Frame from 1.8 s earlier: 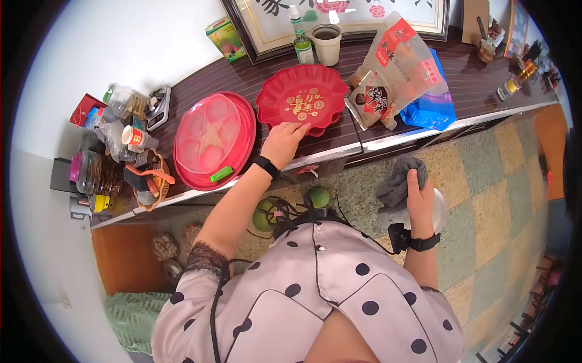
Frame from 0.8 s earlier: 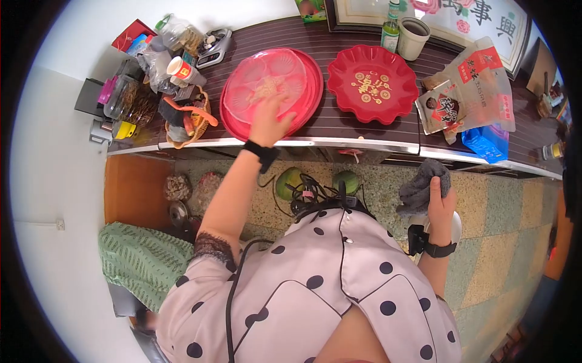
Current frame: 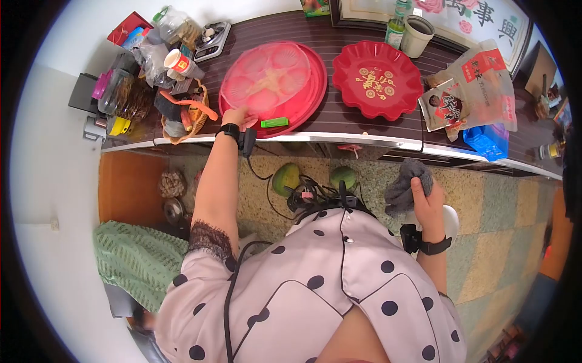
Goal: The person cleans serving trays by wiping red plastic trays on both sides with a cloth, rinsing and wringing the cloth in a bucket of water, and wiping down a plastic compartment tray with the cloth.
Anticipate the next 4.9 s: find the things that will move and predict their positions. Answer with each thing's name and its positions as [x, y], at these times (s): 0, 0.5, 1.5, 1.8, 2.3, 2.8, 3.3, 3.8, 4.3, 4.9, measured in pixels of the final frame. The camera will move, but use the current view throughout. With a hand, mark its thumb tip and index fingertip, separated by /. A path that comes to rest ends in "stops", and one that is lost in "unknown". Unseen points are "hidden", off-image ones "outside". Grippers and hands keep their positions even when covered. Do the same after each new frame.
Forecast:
clear plastic compartment tray: [266, 79] [256, 60] [348, 103] [372, 115] [369, 113] [370, 107] [384, 116] [385, 123] [381, 124] [374, 119]
gray cloth: [406, 186] [408, 180] [458, 129] [358, 110] [350, 110] [341, 148] [391, 102] [369, 127] [353, 127] [355, 122]
left hand: [247, 105]/[248, 108] [240, 101]/[241, 89] [333, 176]/[325, 130] [341, 186]/[341, 138] [341, 186]/[339, 136] [334, 188]/[333, 140] [343, 196]/[348, 148] [347, 199]/[342, 144] [346, 200]/[350, 161] [350, 197]/[355, 166]
right hand: [414, 178]/[412, 173] [416, 173]/[412, 165] [502, 113]/[482, 87] [353, 134]/[358, 100] [355, 133]/[351, 102] [346, 170]/[337, 140] [383, 128]/[388, 94] [373, 158]/[367, 120] [356, 158]/[352, 123] [348, 157]/[355, 116]

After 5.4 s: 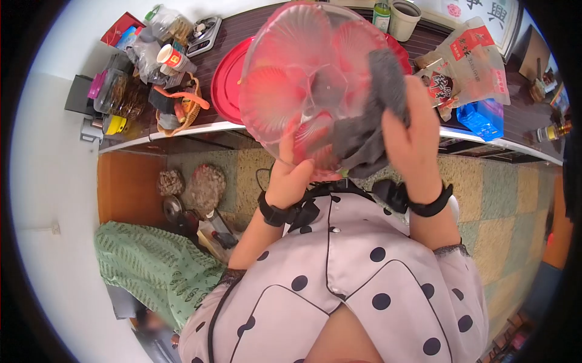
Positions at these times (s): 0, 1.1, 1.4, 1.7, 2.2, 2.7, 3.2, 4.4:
clear plastic compartment tray: [320, 89] [341, 87] [341, 85] [341, 83] [344, 82] [337, 81] [320, 74] [304, 75]
gray cloth: [375, 113] [309, 137] [307, 138] [307, 134] [301, 115] [306, 106] [316, 107] [334, 84]
left hand: [311, 167]/[295, 117] [320, 169]/[325, 133] [320, 168]/[326, 131] [322, 167]/[327, 129] [326, 165]/[329, 135] [324, 158]/[320, 123] [318, 153]/[300, 110] [303, 164]/[282, 105]
right hand: [390, 116]/[384, 75] [322, 159]/[305, 138] [325, 155]/[309, 133] [322, 154]/[307, 133] [324, 145]/[304, 110] [321, 134]/[309, 98] [327, 136]/[318, 102] [342, 110]/[334, 78]

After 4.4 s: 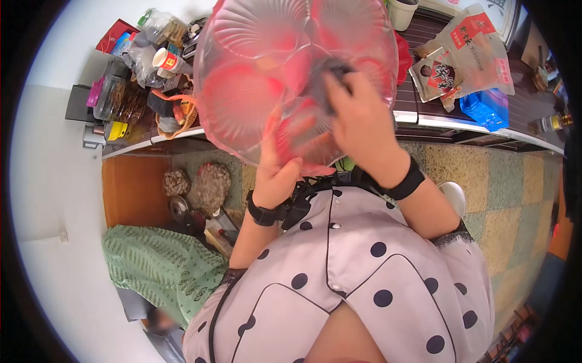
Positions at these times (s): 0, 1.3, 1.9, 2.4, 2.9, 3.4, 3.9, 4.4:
clear plastic compartment tray: [296, 73] [290, 70] [260, 69] [238, 81] [240, 79] [236, 70] [248, 67] [252, 64]
gray cloth: [327, 80] [364, 78] [325, 105] [321, 155] [425, 175] [391, 132] [323, 114] [343, 91]
left hand: [300, 164]/[275, 105] [302, 165]/[275, 107] [285, 152]/[250, 106] [267, 153]/[233, 112] [266, 150]/[235, 109] [268, 145]/[234, 102] [272, 149]/[236, 100] [272, 150]/[238, 100]
right hand: [338, 107]/[327, 74] [371, 100]/[365, 73] [347, 129]/[342, 116] [384, 193]/[367, 176] [407, 231]/[379, 217] [422, 137]/[387, 104] [344, 127]/[322, 110] [360, 108]/[339, 94]

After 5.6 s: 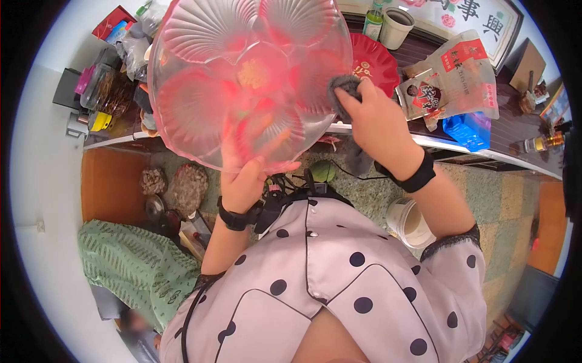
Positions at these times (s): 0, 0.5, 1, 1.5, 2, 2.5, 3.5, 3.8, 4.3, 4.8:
clear plastic compartment tray: [250, 73] [251, 79] [260, 82] [253, 78] [236, 84] [236, 77] [271, 83] [280, 85] [286, 88] [291, 92]
gray cloth: [344, 97] [341, 114] [304, 121] [282, 113] [312, 131] [296, 135] [333, 37] [315, 59] [336, 34] [300, 23]
left hand: [264, 163]/[233, 108] [264, 163]/[234, 112] [269, 160]/[246, 113] [273, 161]/[245, 109] [241, 151]/[233, 110] [255, 153]/[235, 108] [273, 176]/[257, 118] [277, 176]/[267, 118] [281, 179]/[274, 121] [284, 181]/[281, 123]
right hand: [356, 114]/[341, 92] [352, 129]/[337, 111] [323, 142]/[302, 119] [298, 137]/[275, 115] [328, 142]/[307, 133] [312, 148]/[291, 136] [337, 61]/[322, 35] [328, 80]/[312, 56] [342, 65]/[329, 36] [310, 52]/[294, 19]

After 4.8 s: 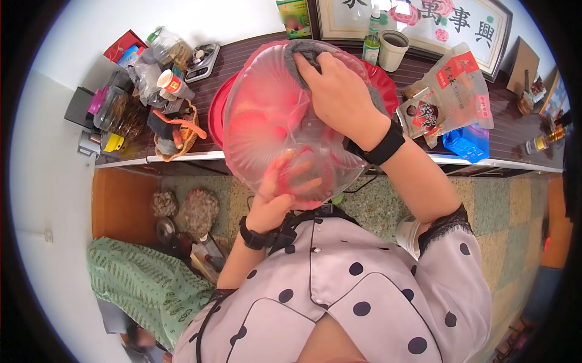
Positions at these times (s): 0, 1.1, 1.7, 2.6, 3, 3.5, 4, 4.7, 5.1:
clear plastic compartment tray: [298, 123] [302, 125] [292, 121] [271, 113] [255, 107] [321, 139] [293, 125] [246, 133] [262, 141]
gray cloth: [303, 60] [306, 86] [297, 118] [346, 84] [332, 142] [368, 186] [374, 188] [361, 181] [311, 158]
left hand: [295, 203]/[291, 151] [294, 202]/[288, 151] [293, 206]/[283, 152] [284, 201]/[268, 146] [274, 190]/[255, 142] [264, 168]/[259, 142] [224, 169]/[242, 141] [273, 205]/[256, 151] [307, 206]/[287, 154]
right hand: [314, 86]/[298, 57] [315, 110]/[302, 86] [309, 145]/[291, 113] [353, 106]/[345, 78] [346, 159]/[330, 135] [380, 122]/[363, 115] [395, 130]/[368, 119] [351, 169]/[350, 152] [331, 180]/[306, 162]

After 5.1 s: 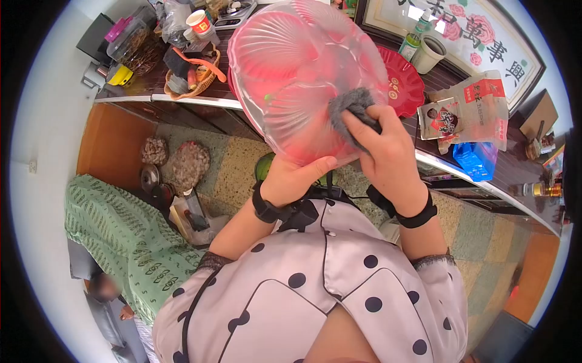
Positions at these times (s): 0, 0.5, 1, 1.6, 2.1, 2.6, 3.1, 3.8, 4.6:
clear plastic compartment tray: [307, 82] [303, 97] [305, 81] [306, 72] [297, 71] [315, 73] [321, 74] [265, 37] [208, 27]
gray cloth: [353, 113] [319, 142] [334, 114] [318, 116] [344, 89] [367, 70] [358, 72] [388, 99] [412, 121]
left hand: [338, 161]/[327, 104] [321, 163]/[317, 111] [326, 147]/[321, 96] [327, 144]/[331, 113] [325, 150]/[323, 105] [326, 162]/[328, 115] [331, 159]/[335, 112] [298, 129]/[282, 86] [162, 82]/[157, 52]
right hand: [365, 141]/[348, 114] [341, 155]/[321, 142] [353, 132]/[328, 115] [332, 137]/[309, 115] [353, 112]/[338, 80] [372, 98]/[360, 66] [362, 97]/[354, 63] [379, 115]/[389, 88] [404, 135]/[414, 108]

